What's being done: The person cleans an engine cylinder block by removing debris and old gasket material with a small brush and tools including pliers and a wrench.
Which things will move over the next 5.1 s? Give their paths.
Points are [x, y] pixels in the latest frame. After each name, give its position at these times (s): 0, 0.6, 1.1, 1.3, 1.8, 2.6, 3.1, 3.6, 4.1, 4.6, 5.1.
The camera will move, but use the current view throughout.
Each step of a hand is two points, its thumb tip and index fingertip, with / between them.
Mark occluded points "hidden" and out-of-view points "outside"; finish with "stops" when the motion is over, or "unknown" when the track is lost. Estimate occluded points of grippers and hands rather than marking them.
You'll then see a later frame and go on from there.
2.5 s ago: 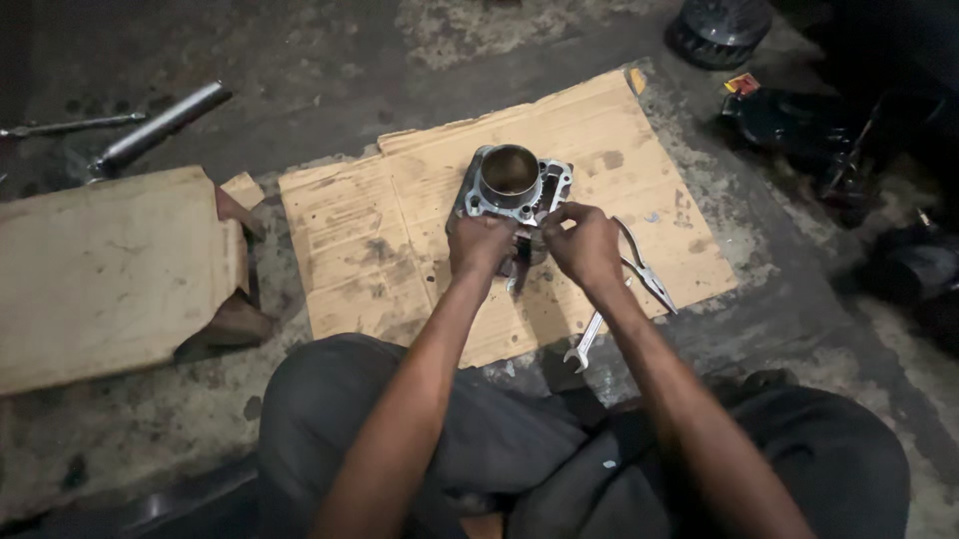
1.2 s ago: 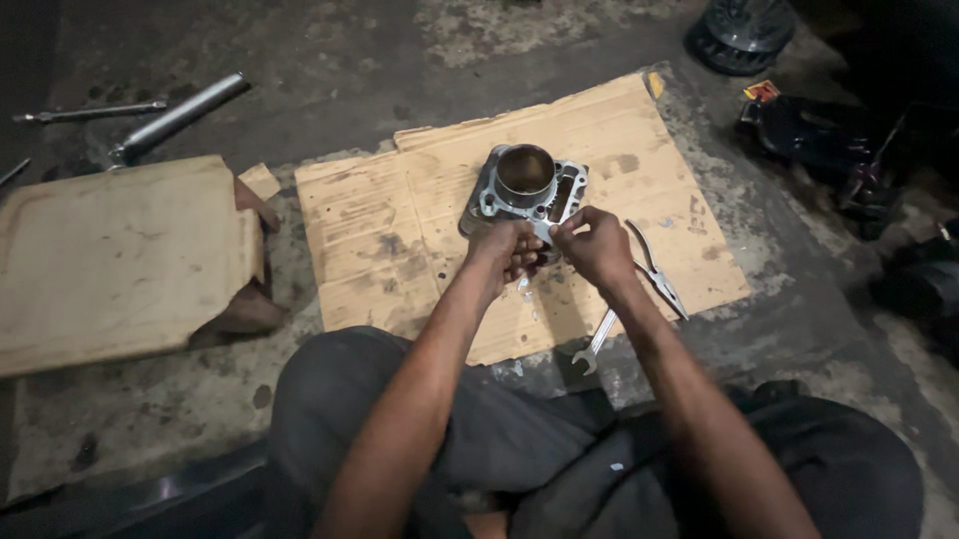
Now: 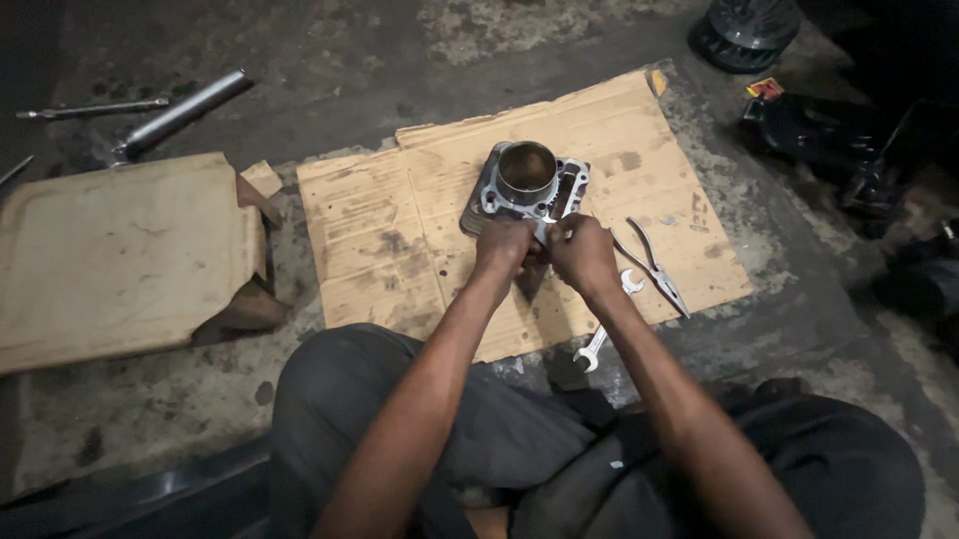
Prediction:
flat steel scraper blade: [542, 231] [552, 224] [561, 219] [554, 227] [537, 230] [533, 228] stops
left hand: [532, 224]/[536, 240] [476, 187]/[484, 215] [520, 211]/[508, 217] [520, 214]/[504, 217] [522, 213]/[507, 219] [524, 210]/[504, 219] [523, 210]/[505, 218] [501, 174]/[483, 164] [528, 177]/[515, 189] stops
right hand: [552, 228]/[556, 232] [557, 260]/[568, 254] [577, 209]/[581, 213] [567, 221]/[573, 216] [552, 232]/[556, 225] [549, 230]/[551, 232] [547, 229]/[555, 234] [546, 223]/[549, 230] stops

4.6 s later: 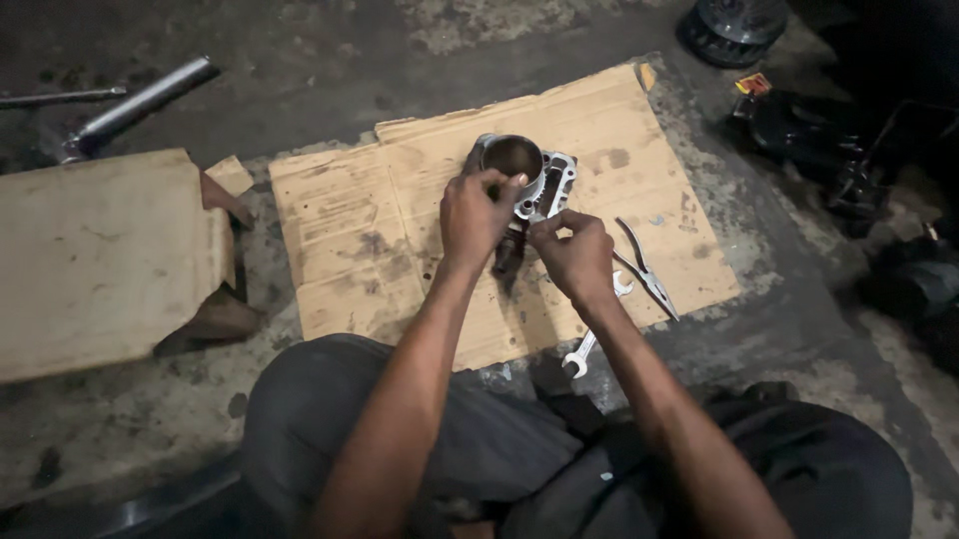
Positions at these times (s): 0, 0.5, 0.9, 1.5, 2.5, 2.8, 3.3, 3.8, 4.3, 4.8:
flat steel scraper blade: [520, 225] [525, 226] [526, 226] [526, 225] [620, 260] [596, 282] stops
red-handled combination pliers: hidden hidden hidden hidden hidden hidden hidden hidden [718, 209] [614, 168]
left hand: [522, 177]/[505, 185] [521, 178]/[504, 189] [520, 179]/[507, 186] [515, 179]/[508, 193] [410, 159]/[448, 168] [448, 161]/[420, 135] [458, 187]/[455, 165] [472, 182]/[462, 170] [478, 184]/[467, 174] [545, 169]/[569, 212]
right hand: [535, 229]/[542, 234] [542, 228]/[543, 233] [540, 233]/[540, 234] [534, 227]/[536, 234] [607, 273]/[615, 257] [709, 239]/[710, 229] outside outside [754, 212]/[721, 263] [631, 235]/[608, 220]

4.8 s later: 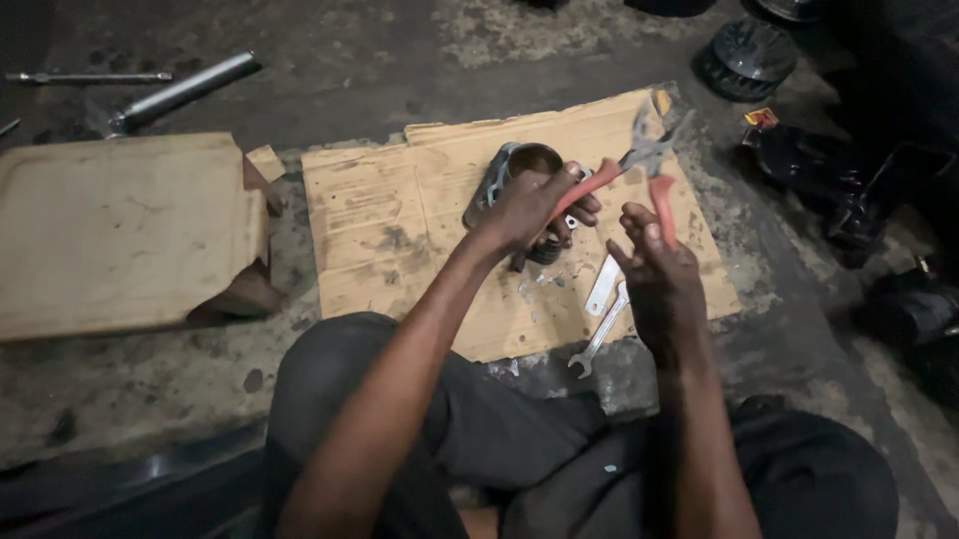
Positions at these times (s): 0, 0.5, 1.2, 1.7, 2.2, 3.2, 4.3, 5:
red-handled combination pliers: [637, 168] [637, 204] [583, 247] [569, 245] [559, 245] [558, 242] [548, 238] [545, 239]
left hand: [575, 165]/[592, 207] [582, 203]/[556, 212] [518, 188]/[502, 150] [512, 206]/[518, 145] [510, 205]/[518, 149] [508, 201]/[519, 173] [517, 192]/[527, 177] [519, 193]/[523, 183]
right hand: [649, 228]/[627, 216] [613, 246]/[610, 235] [582, 272]/[593, 246] [553, 299]/[574, 246] [527, 298]/[567, 249] [533, 286]/[565, 246] [518, 273]/[566, 227] [516, 294]/[563, 217]

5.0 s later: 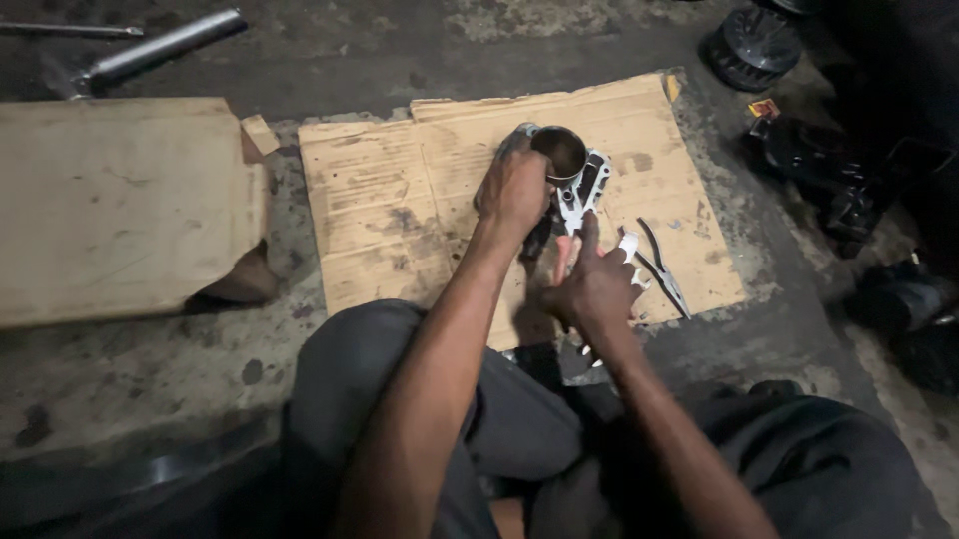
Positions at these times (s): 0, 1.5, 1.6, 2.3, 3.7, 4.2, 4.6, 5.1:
red-handled combination pliers: [574, 234] [590, 234] [592, 235] [598, 239] [614, 243] [627, 232] stops
left hand: [544, 184]/[549, 173] [588, 179]/[572, 127] [595, 174]/[571, 126] [608, 182]/[560, 126] [569, 134]/[565, 132] [576, 141]/[566, 132] [557, 163]/[560, 130] [556, 161]/[561, 128]
right hand: [541, 289]/[593, 211] [566, 294]/[607, 253] [571, 294]/[600, 244] [565, 286]/[633, 226] [614, 298]/[626, 249] [621, 263]/[626, 234] stops

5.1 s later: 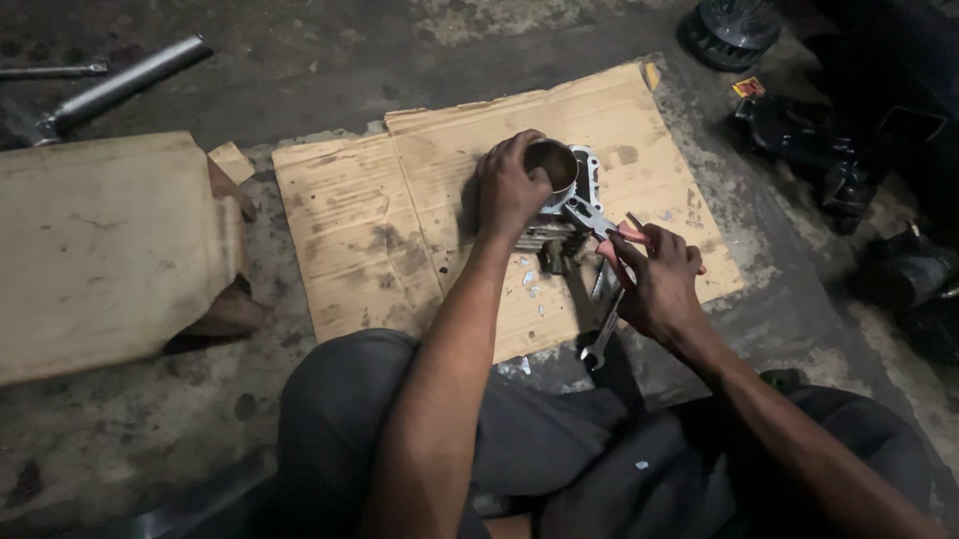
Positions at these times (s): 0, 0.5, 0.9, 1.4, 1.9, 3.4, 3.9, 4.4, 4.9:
metal engine cylinder block: [548, 193] [544, 194] [553, 200] [548, 197] [530, 197] [531, 206] stops
red-handled combination pliers: [614, 235] [678, 203] [668, 229] [681, 230] [616, 215] [611, 209] [615, 212] stops
small dark dowel pin: [575, 205] [663, 154] [645, 194] [649, 198] hidden hidden hidden hidden hidden
left hand: [535, 171]/[538, 136] [531, 170]/[531, 137] [573, 174]/[533, 143] [573, 187]/[526, 142] [543, 204]/[513, 121] [540, 209]/[529, 149] [547, 205]/[534, 146] [543, 216]/[536, 151] [545, 213]/[536, 150]
right hand: [611, 264]/[609, 237] [651, 260]/[666, 219] [657, 237]/[670, 234] [657, 254]/[676, 236] [623, 260]/[618, 215] [628, 242]/[616, 210] [628, 252]/[618, 211] [624, 247]/[621, 222] [611, 233]/[620, 192]

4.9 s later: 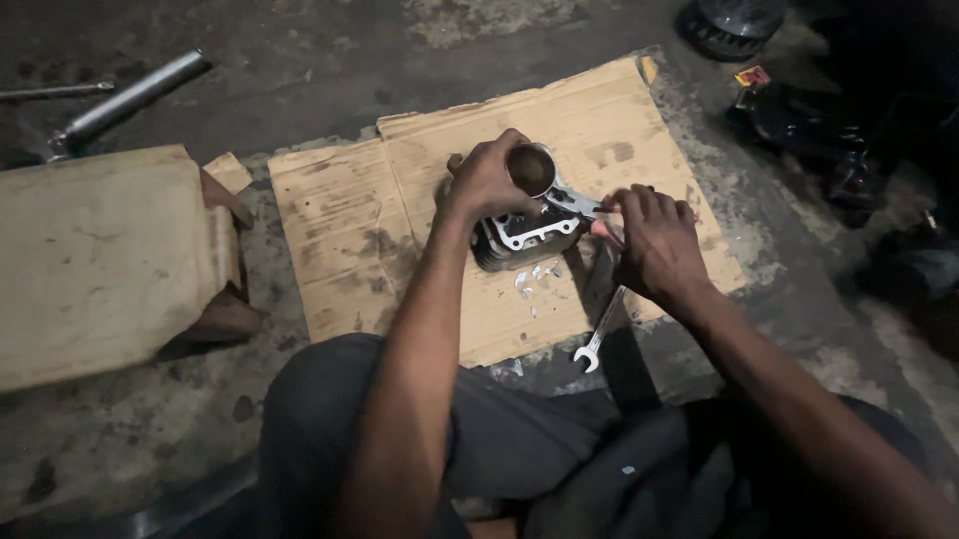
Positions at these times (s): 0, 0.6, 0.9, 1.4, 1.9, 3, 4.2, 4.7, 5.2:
red-handled combination pliers: [604, 214] [605, 216] [608, 208] [609, 204] [609, 204] [618, 205] [604, 191] [596, 190] [592, 189]
left hand: [536, 211]/[527, 147] [551, 209]/[527, 140] [544, 215]/[526, 137] [578, 229]/[476, 149] [564, 194]/[504, 157] [524, 147]/[481, 130] [634, 219]/[653, 242] [628, 206]/[670, 232] [617, 192]/[656, 200]
right hand: [601, 231]/[609, 188] [610, 239]/[614, 198] [606, 227]/[609, 188] [604, 221]/[613, 185] [602, 220]/[615, 192] [622, 212]/[629, 213] [663, 176]/[661, 157] [629, 146]/[648, 120] [616, 146]/[633, 105]

